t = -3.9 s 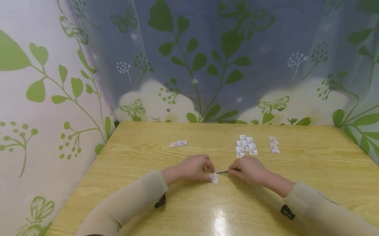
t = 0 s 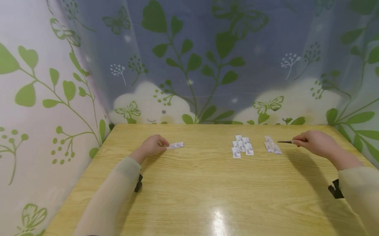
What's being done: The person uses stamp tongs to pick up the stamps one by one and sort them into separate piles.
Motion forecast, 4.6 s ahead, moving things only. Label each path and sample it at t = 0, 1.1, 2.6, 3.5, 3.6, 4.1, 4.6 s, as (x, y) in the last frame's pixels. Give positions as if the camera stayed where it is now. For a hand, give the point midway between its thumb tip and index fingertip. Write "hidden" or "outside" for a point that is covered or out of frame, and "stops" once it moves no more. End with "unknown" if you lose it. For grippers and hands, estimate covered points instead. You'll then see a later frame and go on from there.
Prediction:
metal stamp tongs: (289, 142) (209, 137) (182, 145) (190, 142) (193, 142) (220, 162) (226, 176)
pale stamp in clear sleeve: (173, 146) (173, 146) (172, 145) (176, 143) (179, 142) (204, 161) (211, 176)
left hand: (169, 146) (169, 146) (169, 146) (171, 142) (175, 142) (195, 156) (205, 173)
right hand: (287, 141) (210, 137) (185, 144) (191, 140) (196, 141) (222, 160) (227, 172)

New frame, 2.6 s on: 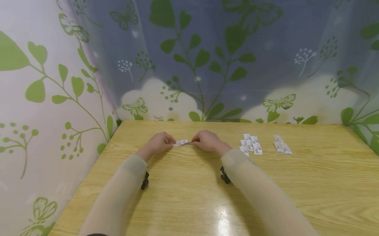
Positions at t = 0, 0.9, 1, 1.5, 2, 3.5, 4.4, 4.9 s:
metal stamp tongs: (189, 143) (196, 140) (200, 140) (228, 161) (233, 176) (233, 184) (228, 181) (229, 181)
pale stamp in clear sleeve: (179, 143) (183, 141) (186, 140) (211, 160) (218, 175) (218, 184) stops
left hand: (175, 144) (178, 139) (181, 140) (202, 155) (212, 172) (213, 176) (213, 176) (212, 180)
right hand: (192, 142) (198, 139) (203, 139) (230, 159) (235, 172) (233, 179) (229, 176) (230, 177)

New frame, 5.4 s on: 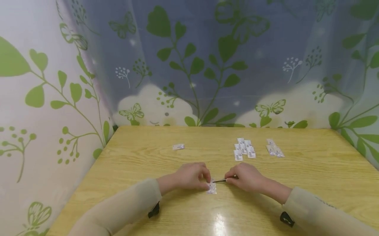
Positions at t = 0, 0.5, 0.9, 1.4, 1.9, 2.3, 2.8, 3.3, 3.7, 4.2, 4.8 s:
metal stamp tongs: (223, 180) (226, 179) (243, 171) (266, 159) (284, 156) (299, 152) (291, 153) (289, 153) (295, 151) (267, 145) (224, 142)
pale stamp in clear sleeve: (212, 187) (215, 186) (230, 177) (253, 164) (269, 160) (283, 155) (278, 158) stops
left hand: (208, 182) (206, 178) (189, 156) (174, 145) stops
right hand: (224, 177) (228, 176) (243, 168) (267, 158) (284, 154) (297, 150) (289, 151) (288, 151) (293, 149) (266, 143) (225, 140)

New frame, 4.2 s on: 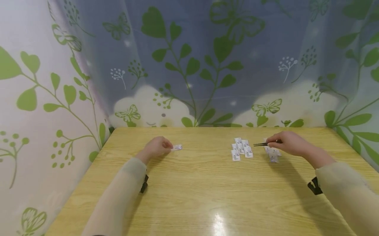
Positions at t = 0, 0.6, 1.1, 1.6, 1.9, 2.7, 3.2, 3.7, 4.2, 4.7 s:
metal stamp tongs: (264, 144) (221, 142) (202, 139) (193, 144) (191, 144) (189, 143) (186, 143) (186, 145) (186, 145) (207, 147)
pale stamp in clear sleeve: (176, 147) (176, 148) (176, 147) (176, 147) (176, 147) (176, 147) (176, 147) (177, 148) (177, 148) (197, 151)
left hand: (173, 148) (172, 148) (172, 147) (172, 148) (173, 148) (172, 148) (172, 148) (172, 148) (173, 148) (186, 148)
right hand: (263, 143) (222, 140) (204, 138) (195, 142) (194, 142) (191, 141) (189, 140) (188, 142) (189, 142) (210, 146)

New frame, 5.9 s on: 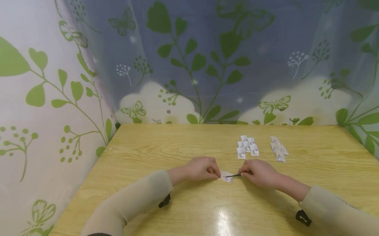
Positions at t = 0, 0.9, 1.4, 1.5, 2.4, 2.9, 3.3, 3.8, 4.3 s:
metal stamp tongs: (236, 175) (235, 176) (235, 175) (236, 175) (297, 152) (302, 153) (301, 154) (308, 153) (306, 167)
pale stamp in clear sleeve: (226, 176) (224, 181) (224, 181) (225, 181) (279, 153) (287, 157) stops
left hand: (217, 175) (219, 176) (219, 176) (219, 175) (197, 158) (178, 161) (163, 162) (167, 160) (195, 159)
right hand: (237, 172) (235, 173) (236, 172) (238, 171) (295, 150) (300, 151) (299, 152) (306, 151) (303, 168)

